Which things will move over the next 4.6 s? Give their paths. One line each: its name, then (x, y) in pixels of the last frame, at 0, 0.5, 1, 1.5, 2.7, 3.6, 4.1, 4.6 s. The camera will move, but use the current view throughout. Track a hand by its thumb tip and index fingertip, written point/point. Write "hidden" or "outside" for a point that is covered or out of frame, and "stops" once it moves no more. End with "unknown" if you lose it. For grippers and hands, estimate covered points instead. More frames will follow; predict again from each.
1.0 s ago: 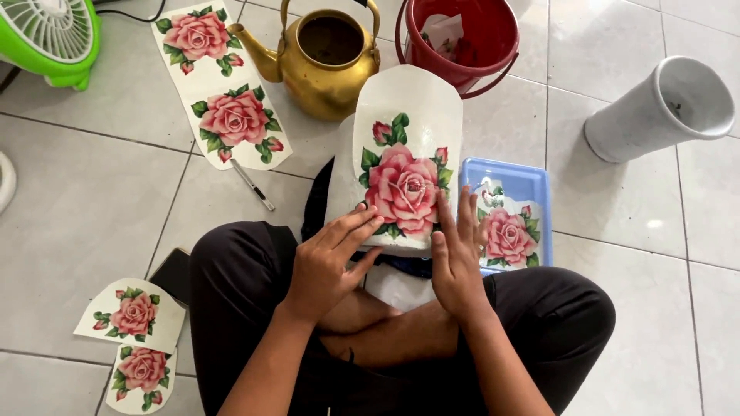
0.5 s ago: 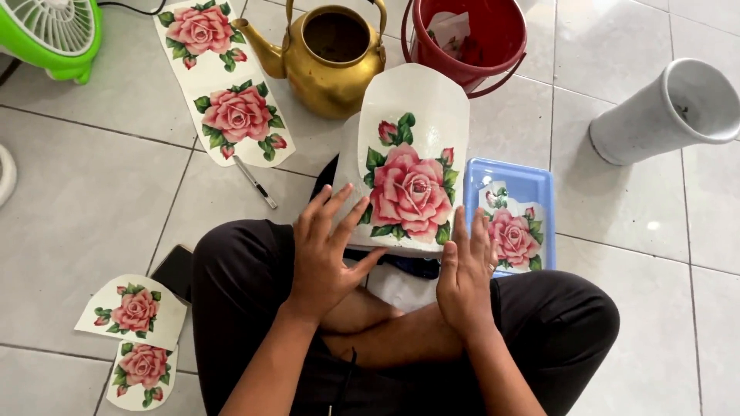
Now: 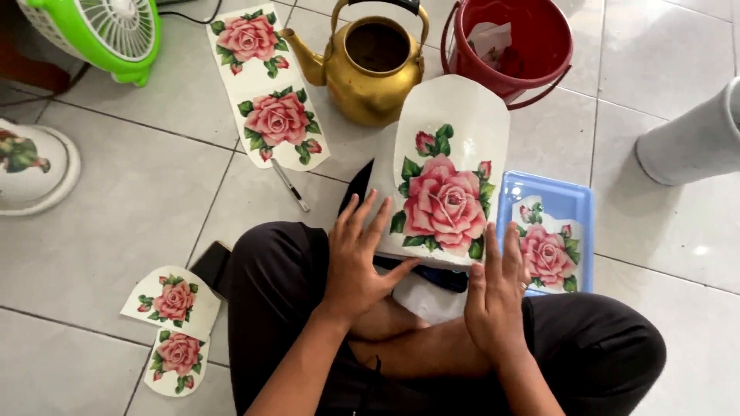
large rose decal sheet: (447, 171) (447, 169) (450, 172) (453, 173) (448, 165) (463, 152) stops
large white ceramic vase: (427, 200) (428, 197) (431, 201) (434, 206) (435, 191) (448, 173) stops
left hand: (418, 260)/(390, 199) (420, 262)/(396, 195) (421, 261)/(392, 199) (421, 275)/(413, 229) (419, 261)/(395, 181) (550, 236)/(421, 29) unknown
right hand: (477, 265)/(490, 225) (473, 262)/(487, 220) (462, 266)/(477, 223) (534, 276)/(509, 285) (461, 246)/(478, 202) (538, 171)/(560, 150) (533, 181)/(552, 136) (540, 89)/(583, 95)

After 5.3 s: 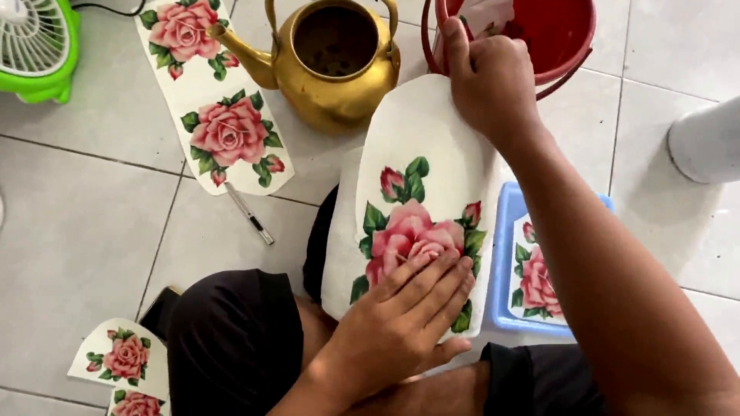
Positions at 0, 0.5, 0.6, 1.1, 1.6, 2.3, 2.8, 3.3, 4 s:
large rose decal sheet: (421, 208) (428, 195) (430, 196) (428, 206) (424, 231) (426, 245) (423, 253) (422, 253) (423, 260)
large white ceramic vase: (400, 236) (404, 226) (406, 227) (405, 239) (400, 265) (401, 284) (398, 291) (398, 290) (398, 302)
left hand: (478, 340)/(473, 278) (482, 345)/(476, 277) (485, 354)/(481, 274) (502, 360)/(495, 283) (391, 349)/(356, 275) (397, 362)/(322, 267) (394, 367)/(312, 275) (396, 362)/(313, 286) (391, 354)/(335, 295)
right hand: (449, 25)/(474, 92) (484, 5)/(462, 66) (493, 3)/(455, 60) (580, 90)/(579, 58) (447, 318)/(474, 255) (460, 323)/(480, 261) (487, 325)/(485, 267) (476, 331)/(489, 278) (456, 375)/(474, 315)

